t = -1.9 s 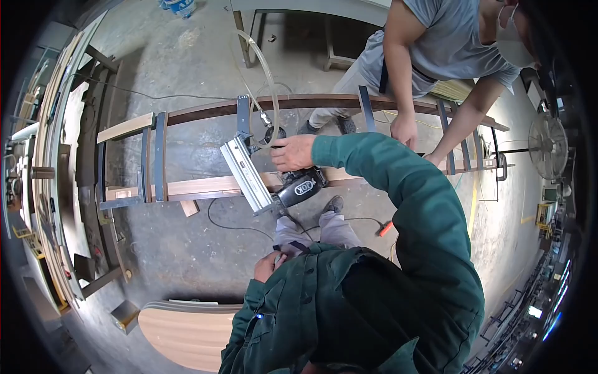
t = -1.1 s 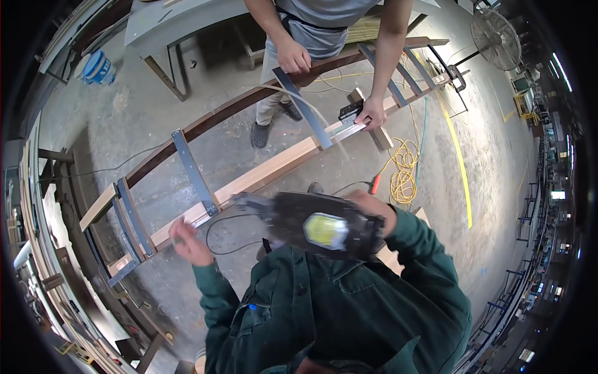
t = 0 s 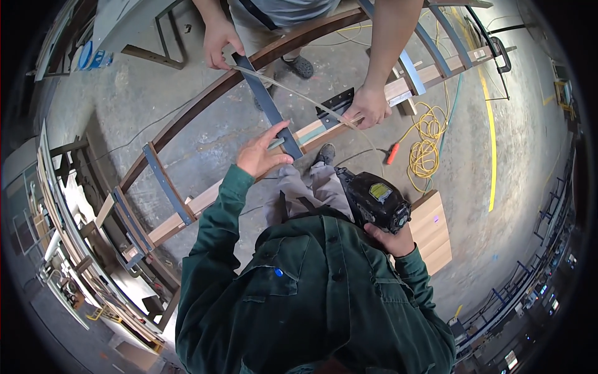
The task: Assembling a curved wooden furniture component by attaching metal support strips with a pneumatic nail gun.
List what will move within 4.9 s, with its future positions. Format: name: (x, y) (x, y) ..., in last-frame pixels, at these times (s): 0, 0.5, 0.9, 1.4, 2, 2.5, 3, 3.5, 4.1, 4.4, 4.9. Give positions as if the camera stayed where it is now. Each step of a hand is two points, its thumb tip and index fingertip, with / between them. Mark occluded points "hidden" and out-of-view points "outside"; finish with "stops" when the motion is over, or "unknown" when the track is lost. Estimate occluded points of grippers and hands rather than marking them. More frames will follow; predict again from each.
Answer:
black pneumatic nail gun: (376, 199) (369, 201) (359, 201) (346, 203) (345, 203) (340, 196) (339, 190) (335, 186) (376, 196) (387, 185) (395, 185)
small green spacer strip: (276, 144) (275, 144) (275, 144) (271, 142) (269, 141) (277, 143) (287, 145) (288, 146) hidden hidden hidden
left hand: (292, 163)/(287, 122) (292, 162)/(287, 125) (293, 163)/(287, 125) (289, 160)/(282, 122) (286, 158)/(281, 120) (294, 161)/(287, 122) (300, 165)/(296, 126) (300, 164)/(297, 126) (299, 171)/(293, 130) (299, 162)/(285, 131) (289, 160)/(278, 134)
right hand: (368, 226)/(373, 204) (358, 230)/(365, 205) (353, 229)/(356, 218) (347, 232)/(350, 215) (343, 230)/(346, 217) (337, 225)/(343, 208) (338, 222)/(338, 206) (334, 221)/(337, 205) (366, 222)/(369, 213) (386, 213)/(389, 204) (404, 207)/(405, 190)

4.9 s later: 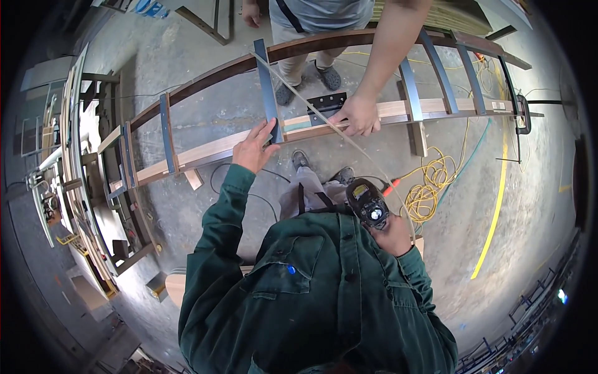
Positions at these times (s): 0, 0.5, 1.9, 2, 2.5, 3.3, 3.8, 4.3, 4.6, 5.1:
black pneumatic nail gun: (367, 203) (306, 192) (305, 203) (316, 198) (340, 209) (311, 215) (308, 213) (321, 198) (328, 195) (333, 194)
blue-grey support strip: (407, 77) (407, 77) (407, 77) (407, 77) (407, 77) (407, 77) (407, 77) (407, 77) (407, 77) (386, 73)
small green spacer strip: hidden (282, 135) (390, 158) (400, 141) (376, 124) (367, 120) (368, 118) (364, 119) (364, 117) (368, 116)
left hand: (277, 146)/(273, 119) (277, 140)/(285, 140) (384, 154)/(382, 140) (380, 146)/(376, 134) (361, 139)/(356, 140) (308, 133)/(305, 122) (308, 132)/(308, 124) (340, 130)/(340, 117) (353, 129)/(354, 116) (360, 133)/(360, 120)
right hand: (369, 227)/(377, 212) (329, 212)/(332, 186) (396, 165)/(397, 152) (406, 152)/(408, 140) (386, 129)/(385, 119) (375, 124)/(374, 115) (378, 122)/(376, 114) (376, 121)/(373, 114) (375, 122)/(371, 115) (393, 95)/(399, 86)

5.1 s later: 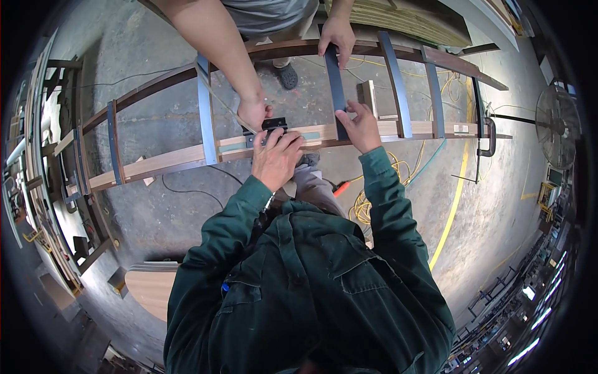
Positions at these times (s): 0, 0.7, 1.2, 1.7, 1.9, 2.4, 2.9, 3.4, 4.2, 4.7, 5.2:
black pneumatic nail gun: (267, 215) (267, 214) (279, 210) (278, 210) (279, 209) (276, 210) (276, 206) (275, 206) (272, 210) (279, 205) (367, 205)
blue-grey support strip: (336, 88) (321, 92) (319, 90) stops
left hand: (298, 153)/(300, 139) (300, 153)/(300, 140) (318, 154)/(322, 130) (317, 151)/(322, 129) (316, 151)/(321, 129) (309, 142)/(319, 121) (321, 137)/(323, 119) (323, 138)/(325, 123) stops
right hand: (341, 112)/(349, 101) (327, 119)/(328, 112) (324, 119)/(327, 111) (330, 153)/(331, 131) (331, 151)/(331, 130) (331, 149)/(331, 130) (330, 149)/(330, 130) (326, 161)/(327, 145) (268, 242)/(257, 237) (273, 234)/(267, 220) (371, 236)/(369, 218)

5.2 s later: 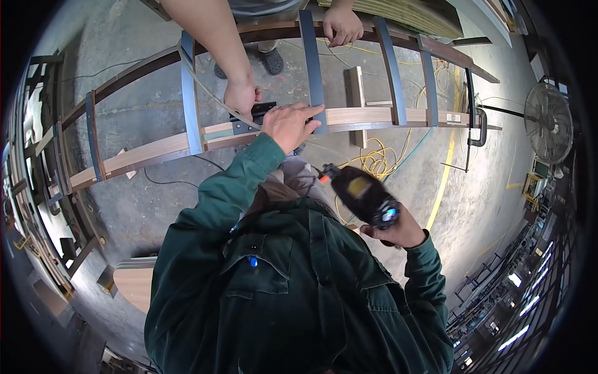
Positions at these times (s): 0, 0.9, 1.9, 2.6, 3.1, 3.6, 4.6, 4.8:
black pneumatic nail gun: (363, 194) (366, 152) (373, 170) (392, 166) (394, 164) (400, 167) (405, 176) (407, 184)
small green spacer strip: (219, 135) (219, 135) (219, 135) (219, 135) (219, 135) (219, 135) (230, 135) (232, 134)
black metal hinge: (253, 118) (253, 118) (253, 118) (268, 114) (265, 111) (251, 44) (256, 10) (256, 10)
left hand: (317, 124)/(320, 108) (319, 126)/(323, 111) (294, 127)/(297, 107) (263, 100)/(265, 99) (259, 101)/(263, 93) (241, 30)/(244, 18) (218, 138)/(220, 130) (218, 138)/(221, 131)
right hand: (367, 226)/(365, 208) (354, 179)/(357, 172) (358, 200)/(364, 189) (372, 191)/(374, 183) (375, 189)/(379, 176) (380, 187)/(379, 184) (388, 189)/(385, 191) (390, 194)/(387, 199)

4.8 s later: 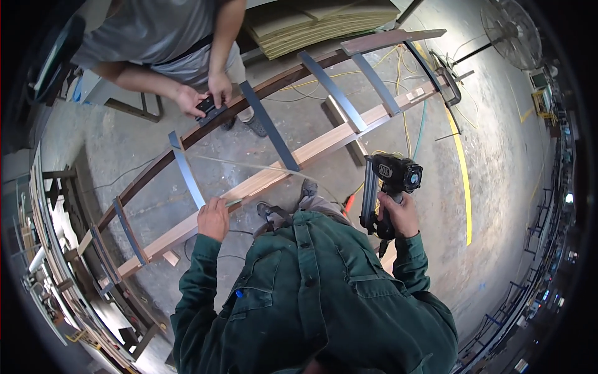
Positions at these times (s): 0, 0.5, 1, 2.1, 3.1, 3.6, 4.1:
black pneumatic nail gun: (392, 178) (394, 195) (390, 186) (278, 188) (232, 272) (212, 311) (237, 314)
blue-grey support strip: (334, 90) (334, 90) (335, 83) (174, 308) (113, 336) (88, 322) hidden
small green spacer strip: (233, 202) (330, 119) (336, 95) (186, 315) (118, 337) hidden hidden
left hand: (226, 209)/(226, 202) (330, 136)/(322, 125) (357, 94)/(353, 110) (193, 299)/(203, 301) (118, 328)/(123, 329) (99, 321)/(100, 320) (157, 305)/(159, 302)
right hand: (381, 195)/(382, 200) (383, 208)/(385, 211) (381, 199)/(384, 202) (249, 160)/(254, 159) (129, 201)/(135, 202) (149, 231)/(154, 229) (241, 317)/(240, 314)

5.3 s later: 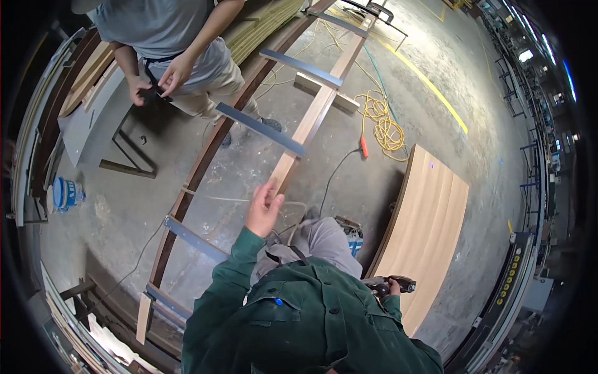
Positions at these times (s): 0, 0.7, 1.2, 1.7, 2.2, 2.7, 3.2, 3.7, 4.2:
black pneumatic nail gun: (391, 285) (369, 135) hidden hidden hidden (371, 145) (366, 144) (371, 125) (376, 127)
silver strip of nails: hidden hidden hidden hidden hidden (196, 339) (153, 332) (228, 122) (197, 88)
left hand: (280, 198)/(274, 181) (286, 147)/(254, 147) (281, 132)/(243, 133) (271, 131)/(242, 141) (200, 307)/(194, 317) (200, 335)/(197, 343) (169, 310)/(159, 315) (242, 112)/(229, 139) (210, 91)/(203, 103)
right hand: (391, 278)/(389, 279) (364, 154)/(368, 157) (339, 143)/(342, 143) (310, 142)/(309, 141) (314, 147)/(311, 147) (383, 166)/(380, 163) (378, 165)/(373, 165) (376, 137)/(379, 139) (379, 138)/(382, 140)

